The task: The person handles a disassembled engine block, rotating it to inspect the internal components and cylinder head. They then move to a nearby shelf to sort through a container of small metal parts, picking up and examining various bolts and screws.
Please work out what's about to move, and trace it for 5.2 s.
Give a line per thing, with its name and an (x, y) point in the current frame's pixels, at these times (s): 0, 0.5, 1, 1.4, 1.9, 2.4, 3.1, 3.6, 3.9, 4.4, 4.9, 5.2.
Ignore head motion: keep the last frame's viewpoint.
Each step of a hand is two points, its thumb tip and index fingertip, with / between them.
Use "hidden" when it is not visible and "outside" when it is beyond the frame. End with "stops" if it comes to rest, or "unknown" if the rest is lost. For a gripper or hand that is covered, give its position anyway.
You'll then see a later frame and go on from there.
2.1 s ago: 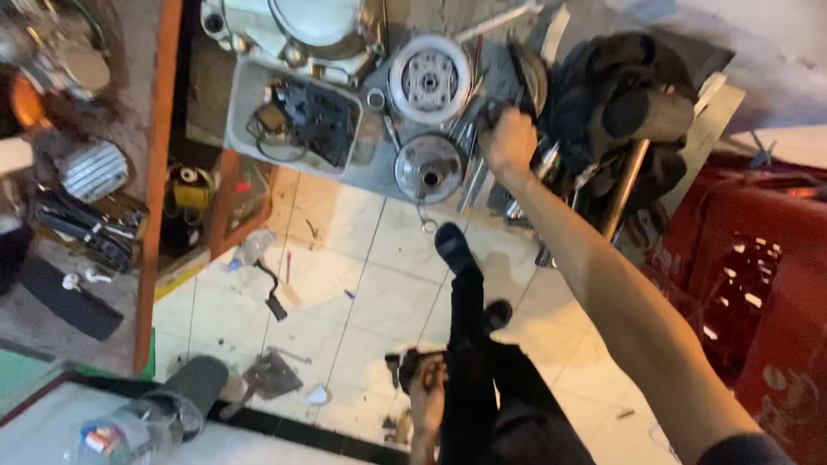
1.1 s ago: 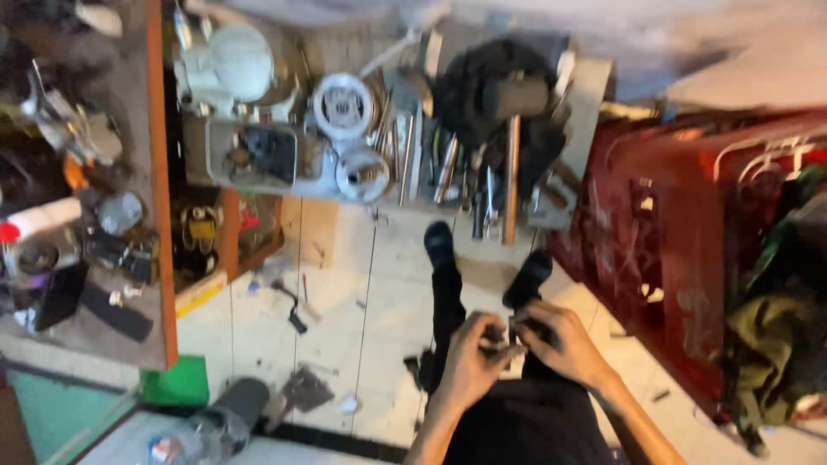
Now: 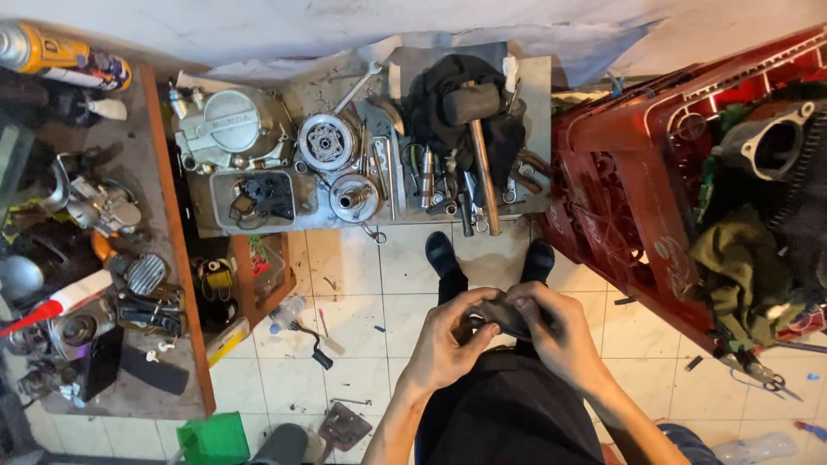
open engine block with long studs: (808, 161) (808, 161) (808, 161) (808, 161) (808, 161) outside outside (825, 183) (825, 178) outside (826, 182) (823, 174)
dark folded sandpaper: (501, 314) (476, 333) (452, 334) (568, 355) outside outside outside outside outside outside outside outside
left hand: (496, 329)/(496, 299) (468, 341)/(466, 330) (447, 339)/(447, 324) (570, 365)/(564, 331) outside outside outside outside outside outside outside outside
right hand: (519, 303)/(512, 301) (488, 338)/(483, 321) (460, 336)/(452, 315) (581, 345)/(576, 341) outside outside outside outside outside outside outside outside

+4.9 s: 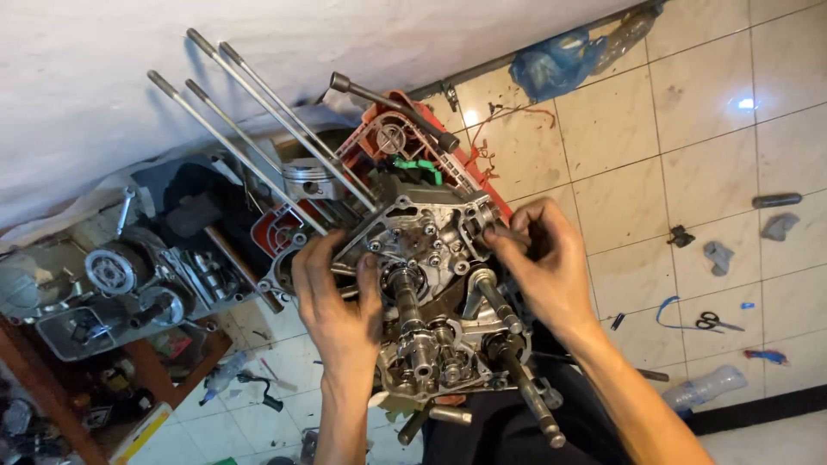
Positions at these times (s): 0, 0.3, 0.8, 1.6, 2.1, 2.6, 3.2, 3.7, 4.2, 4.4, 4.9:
dark folded sandpaper: (508, 234) (527, 262) (531, 265) (509, 213) (541, 251) (531, 279) (534, 278) (531, 290) (505, 219) (528, 258) (573, 272)
right hand: (492, 234)/(516, 227) (512, 267)/(532, 261) (517, 267)/(534, 264) (493, 214)/(516, 217) (511, 249)/(540, 250) (510, 273)/(528, 275) (516, 271)/(537, 273) (509, 285)/(528, 287) (484, 218)/(509, 221) (504, 257)/(529, 260) (559, 272)/(579, 271)

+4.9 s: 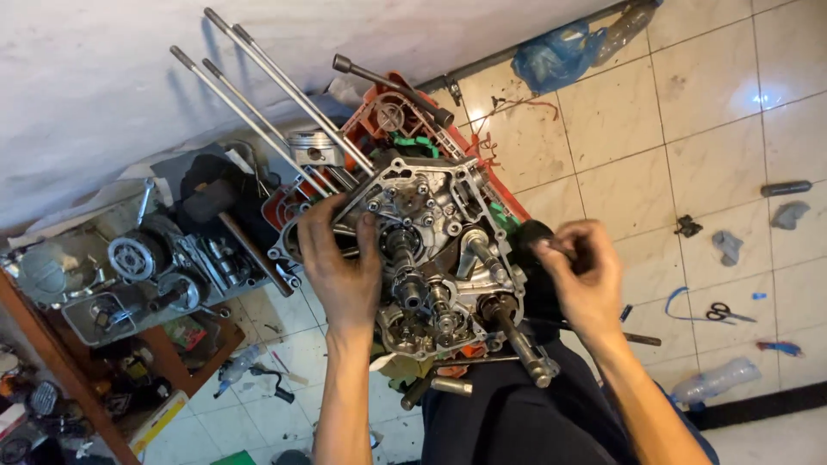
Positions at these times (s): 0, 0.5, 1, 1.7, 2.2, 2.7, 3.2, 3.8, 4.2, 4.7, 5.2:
open engine block with long studs: (421, 256) (421, 256) (418, 259) (417, 262) (414, 267) (410, 258) (397, 255) (403, 254) (400, 259) (397, 258) (374, 269)
dark folded sandpaper: (558, 245) (496, 212) (495, 216) (480, 190) (513, 170) (450, 140) (443, 146) (403, 83) (418, 155) (394, 117) (362, 176)
left hand: (365, 217)/(341, 202) (367, 218)/(338, 201) (366, 218)/(339, 200) (367, 217)/(338, 201) (363, 217)/(334, 201) (361, 215)/(332, 198) (374, 218)/(321, 189) (372, 221)/(322, 194) (369, 224)/(319, 194) (364, 224)/(309, 195) (348, 243)/(287, 203)
right hand: (545, 246)/(563, 244) (471, 223)/(494, 185) (475, 225)/(502, 184) (452, 200)/(482, 149) (507, 163)/(517, 158) (437, 172)/(437, 152) (422, 173)/(425, 153) (389, 112)/(391, 109) (408, 186)/(402, 155) (377, 168)/(381, 148) (359, 201)/(359, 173)

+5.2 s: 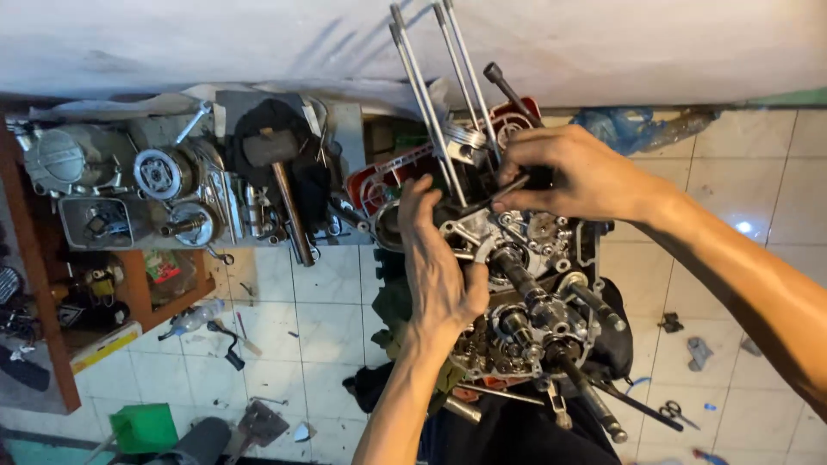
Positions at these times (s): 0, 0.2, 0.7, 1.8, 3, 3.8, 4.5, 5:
open engine block with long studs: (507, 282) (496, 289) (487, 287) (482, 277) (504, 285) (507, 294) (507, 309) (512, 295)
dark folded sandpaper: (513, 186) (495, 196) (508, 179) (510, 188) (548, 176) (596, 159) (629, 200) (480, 406)
left hand: (485, 247)/(432, 187) (481, 252)/(433, 192) (475, 254)/(429, 191) (479, 252)/(434, 190) (487, 248)/(441, 194) (486, 251)/(435, 187) (453, 230)/(440, 220) (464, 427)/(455, 400)
right hand: (503, 209)/(507, 181) (482, 220)/(490, 196) (493, 211)/(501, 191) (499, 205)/(490, 185) (536, 193)/(531, 173) (572, 177)/(566, 157) (611, 205)/(609, 189) (469, 417)/(482, 404)

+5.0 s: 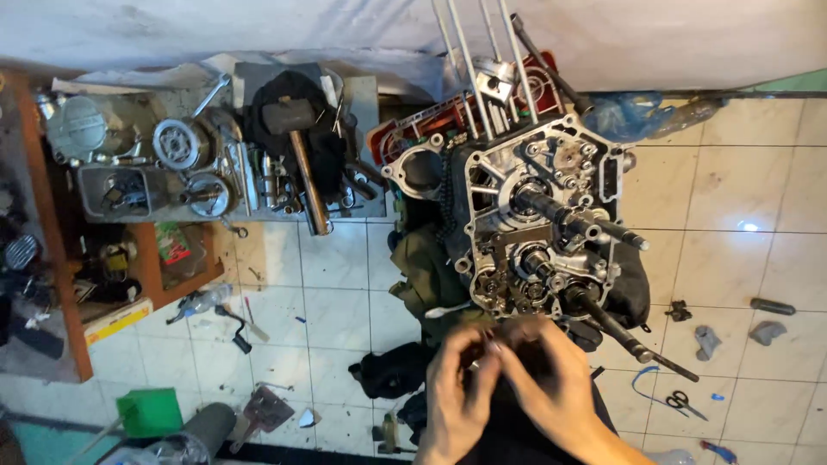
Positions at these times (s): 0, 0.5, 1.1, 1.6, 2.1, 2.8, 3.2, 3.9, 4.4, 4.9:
dark folded sandpaper: (507, 338) (541, 353) hidden hidden hidden hidden hidden hidden hidden hidden
small dark sandpaper scrap: (483, 346) (456, 220) (442, 176) (448, 204) (456, 215) (451, 185) (460, 206) (460, 152) (457, 167) (475, 149)
left hand: (492, 356)/(482, 333) (463, 218)/(453, 215) (452, 171)/(450, 172) (459, 197)/(456, 199) (470, 203)/(464, 205) (463, 176)/(456, 178) (472, 201)/(467, 201) (472, 149)/(469, 148) (471, 160)/(465, 156) (492, 145)/(482, 142)
right hand: (495, 352)/(508, 337) (527, 354)/(529, 341) (519, 382)/(516, 369) (514, 392)/(512, 378) (509, 397)/(507, 383) (507, 405)/(504, 390) (502, 408)/(501, 393) (499, 414)/(498, 400) (496, 408)/(496, 395) (490, 400)/(488, 388)

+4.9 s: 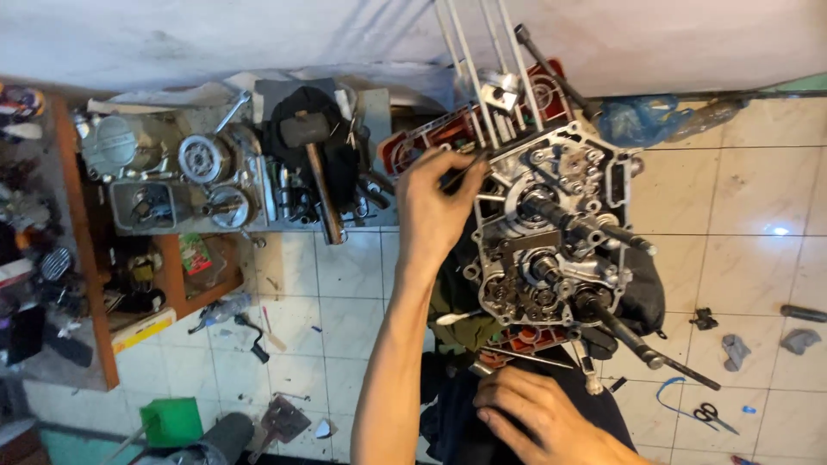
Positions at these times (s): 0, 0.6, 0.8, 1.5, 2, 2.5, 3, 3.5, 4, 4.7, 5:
dark folded sandpaper: hidden hidden hidden hidden hidden hidden hidden hidden (513, 388) (415, 380) (335, 336)
small dark sandpaper scrap: (465, 169) (462, 166) (444, 172) (485, 147) (460, 158) (483, 147) (485, 145) (522, 136) (385, 315) (297, 331) (288, 336)
left hand: (481, 165)/(472, 162) (477, 167)/(475, 157) (462, 173)/(456, 156) (496, 151)/(488, 140) (476, 162)/(469, 151) (500, 151)/(492, 140) (503, 150)/(494, 141) (521, 141)/(521, 127) (400, 308)/(396, 296) (307, 327)/(305, 321) (301, 333)/(294, 322)
right hand: (484, 413)/(482, 402) (494, 406)/(492, 396) (502, 403)/(502, 394) (499, 402)/(497, 392) (490, 410)/(491, 401) (496, 403)/(496, 395) (499, 401)/(497, 391) (497, 403)/(495, 394) (498, 397)/(495, 386) (388, 377)/(396, 368) (322, 338)/(325, 328)

